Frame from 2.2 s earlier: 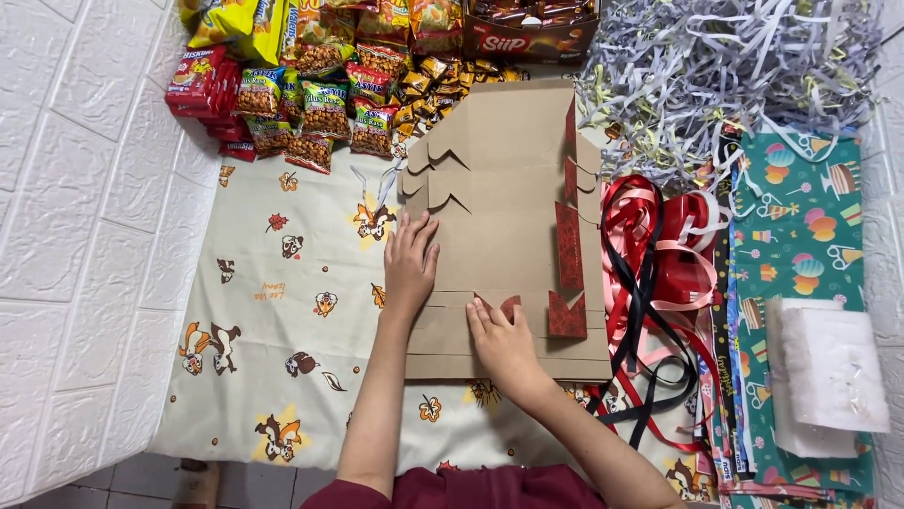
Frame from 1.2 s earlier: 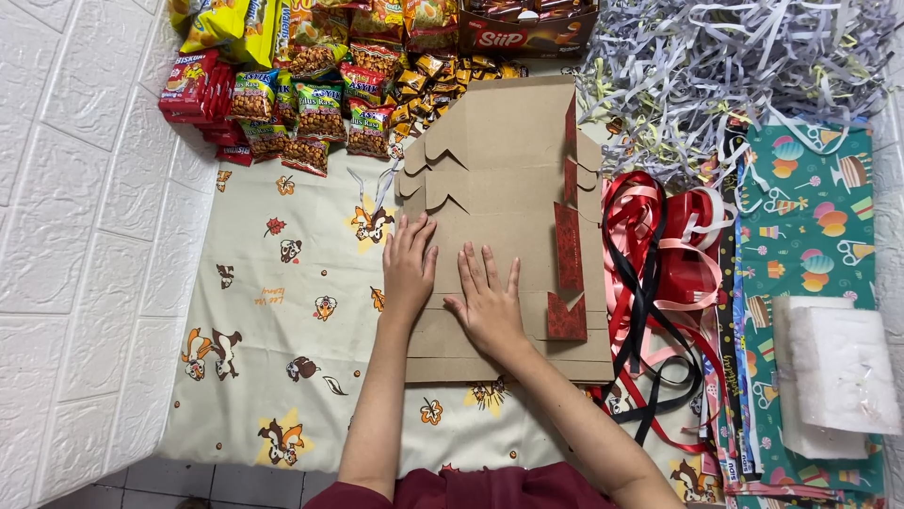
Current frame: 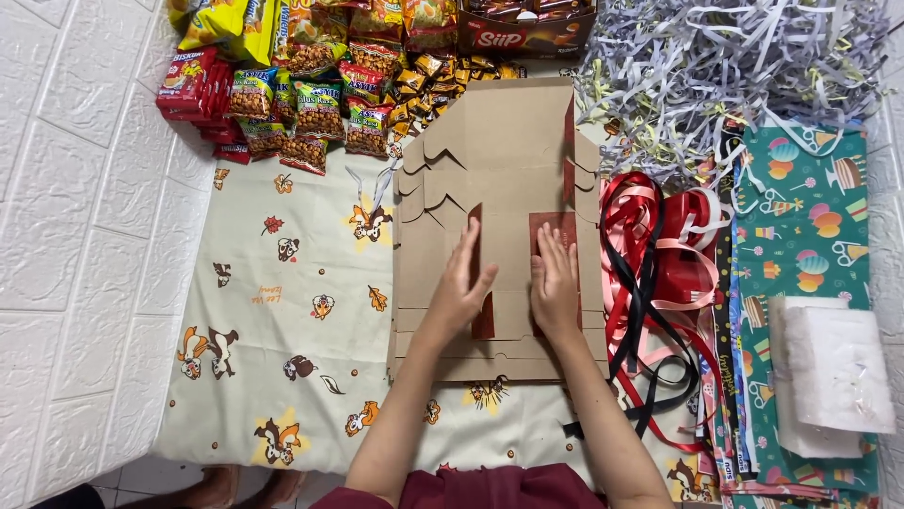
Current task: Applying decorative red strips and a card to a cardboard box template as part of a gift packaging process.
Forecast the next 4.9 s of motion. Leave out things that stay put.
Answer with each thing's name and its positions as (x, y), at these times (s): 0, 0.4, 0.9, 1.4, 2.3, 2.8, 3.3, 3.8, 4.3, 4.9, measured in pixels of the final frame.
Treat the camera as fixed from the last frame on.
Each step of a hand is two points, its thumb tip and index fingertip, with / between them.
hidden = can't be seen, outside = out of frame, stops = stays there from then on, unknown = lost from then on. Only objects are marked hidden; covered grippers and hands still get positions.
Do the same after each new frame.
left hand: (497, 261)/(476, 220) (520, 269)/(513, 235) (537, 267)/(530, 235) (518, 278)/(534, 245) (515, 279)/(542, 252) (510, 284)/(541, 250) (516, 281)/(541, 243) (524, 290)/(544, 246) (525, 290)/(538, 246) (522, 268)/(527, 233)
right hand: (532, 257)/(537, 228) (550, 252)/(545, 226) (520, 272)/(510, 246) (492, 273)/(477, 247) (492, 253)/(470, 228) (492, 254)/(474, 229) (490, 279)/(477, 265) (500, 291)/(484, 272) (500, 301)/(481, 278) (495, 265)/(472, 237)

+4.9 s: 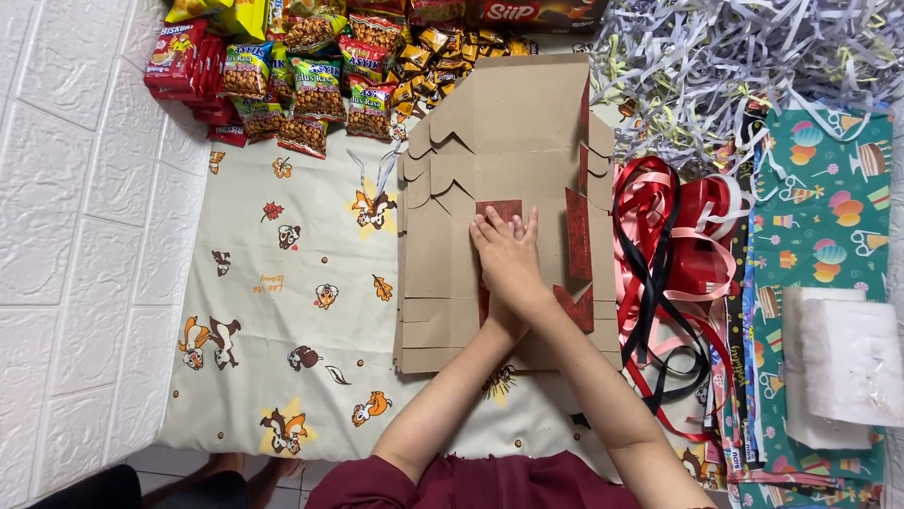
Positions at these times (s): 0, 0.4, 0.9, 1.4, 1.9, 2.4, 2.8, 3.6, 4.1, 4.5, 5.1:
red and brown cardboard box template: (531, 198) (529, 197) (526, 204) (526, 210) (526, 213) (521, 212) (522, 213) (524, 213) (527, 211) (522, 213) (520, 214)
left hand: (525, 256)/(530, 220) (525, 260)/(529, 224) (517, 278)/(523, 232) (481, 237)/(483, 207) (470, 202)/(449, 169) (523, 220)/(510, 184) (509, 230)/(533, 189) (523, 223)/(517, 191) (522, 227)/(520, 193) (527, 230)/(519, 195) (513, 221)/(502, 185)
right hand: (497, 253)/(473, 224) (493, 252)/(472, 218) (563, 209)/(575, 174) (525, 218)/(544, 188) (525, 221)/(544, 190) (544, 222)/(540, 190) (486, 215)/(469, 186) (479, 217)/(463, 184) (478, 220)/(460, 183) (479, 218)/(461, 181) (531, 228)/(502, 196)

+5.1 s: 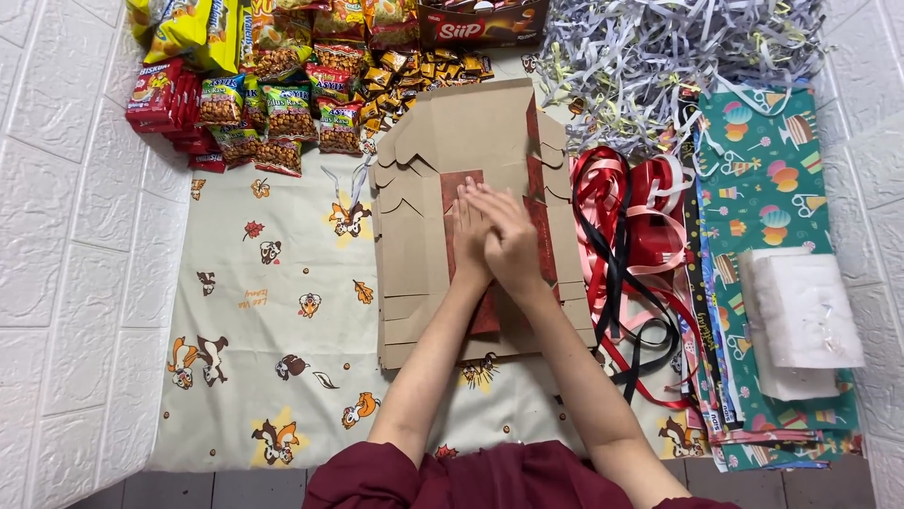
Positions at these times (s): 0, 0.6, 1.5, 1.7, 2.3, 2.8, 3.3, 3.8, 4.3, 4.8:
red and brown cardboard box template: (490, 211) (492, 233) (491, 233) (492, 232) (489, 232) (488, 235) (488, 231) (495, 225) (495, 226) (485, 222)
left hand: (486, 221)/(473, 188) (495, 241)/(479, 208) (428, 210)/(410, 189) (436, 203)/(416, 187) (426, 188)/(420, 160) (485, 198)/(471, 166) (471, 200)/(478, 167) (476, 200)/(473, 160) (474, 200)/(463, 164) (485, 191)/(469, 156)
right hand: (500, 221)/(469, 192) (514, 192)/(519, 159) (502, 203)/(506, 170) (501, 203)/(505, 171) (500, 203)/(503, 171) (499, 206)/(500, 173) (455, 188)/(437, 152) (449, 183)/(430, 152) (457, 169)/(435, 134) (458, 171)/(431, 137)

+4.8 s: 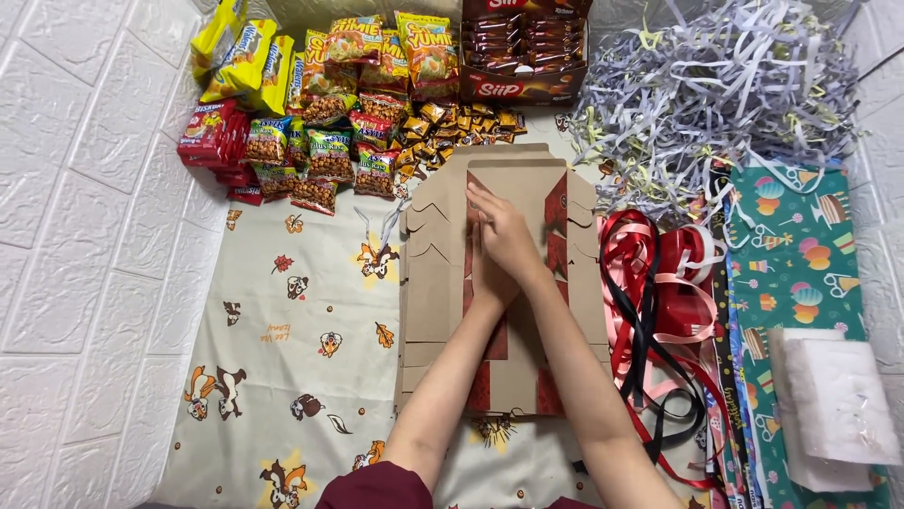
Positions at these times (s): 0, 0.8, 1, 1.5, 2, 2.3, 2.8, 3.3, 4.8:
red and brown cardboard box template: (517, 280) (516, 311) (514, 315) (516, 314) (514, 309) (512, 312) (513, 315) (513, 313) (519, 306)
left hand: (518, 247)/(505, 212) (511, 275)/(499, 243) (515, 276)/(508, 245) (522, 277)/(521, 249) (520, 275)/(513, 255) (499, 258)/(504, 241) (499, 226)/(505, 200) (501, 232)/(506, 200) (497, 219)/(473, 188)
right hand: (494, 229)/(470, 195) (540, 263)/(547, 232) (531, 273)/(538, 240) (537, 247)/(529, 220) (529, 224)/(517, 185) (534, 226)/(513, 194) (530, 225)/(508, 206) (533, 230)/(508, 204) (555, 255)/(547, 212)

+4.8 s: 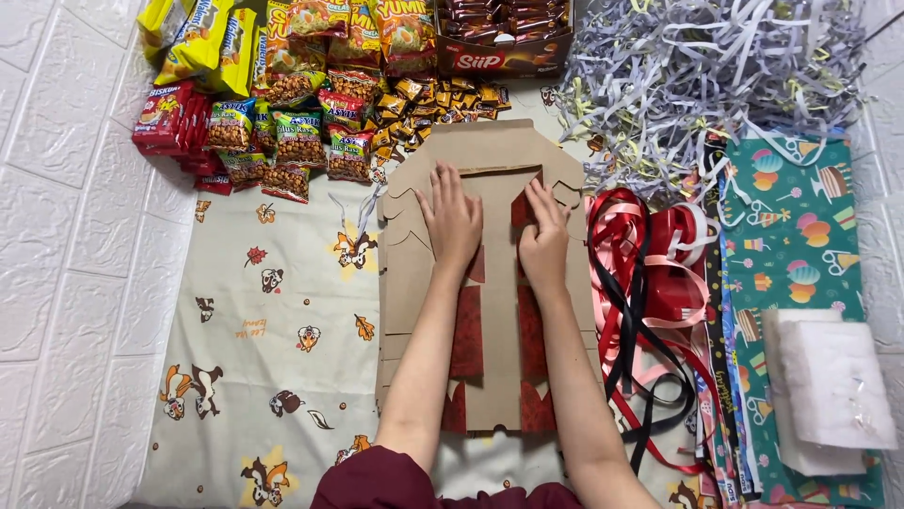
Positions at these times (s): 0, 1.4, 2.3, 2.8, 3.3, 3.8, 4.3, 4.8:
left hand: (475, 195)/(447, 163) (486, 248)/(465, 214) (485, 247)/(462, 213) (485, 245)/(463, 212) (486, 245)/(463, 213) (486, 247)/(463, 214) (483, 252)/(462, 214) (460, 214)/(461, 192)
right hand: (535, 231)/(525, 186) (516, 218)/(525, 190) (532, 210)/(531, 193) (503, 245)/(515, 215) (504, 246)/(516, 217) (510, 238)/(511, 204) (488, 204)/(458, 172) (467, 207)/(458, 177)

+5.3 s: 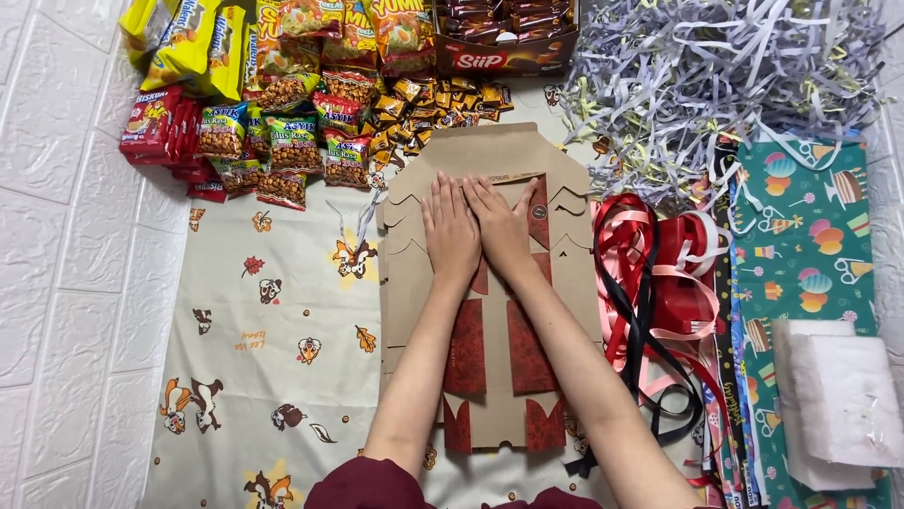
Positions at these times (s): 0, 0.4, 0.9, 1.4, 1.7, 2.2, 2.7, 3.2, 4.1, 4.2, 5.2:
red and brown cardboard box template: (499, 300) (498, 302) (500, 298) (496, 300) (492, 300) (547, 220) (503, 257) (511, 269) (499, 255) stops
left hand: (469, 213)/(455, 180) (471, 214)/(460, 178) (441, 210)/(435, 177) (448, 281)/(445, 252) (455, 283)/(434, 249) (376, 250)/(368, 234) (413, 273)/(424, 253) (457, 318)/(447, 281) (489, 268)/(492, 242) (490, 266)/(493, 240) (501, 268)/(489, 235)
right hand: (470, 211)/(462, 180) (496, 209)/(473, 180) (528, 269)/(560, 238) (518, 281)/(550, 248) (534, 262)/(547, 245) (613, 222)/(639, 190) (550, 287)/(546, 296) (556, 353)/(534, 336) (537, 312)/(564, 274) (537, 311)/(563, 275) (563, 259)/(563, 231)

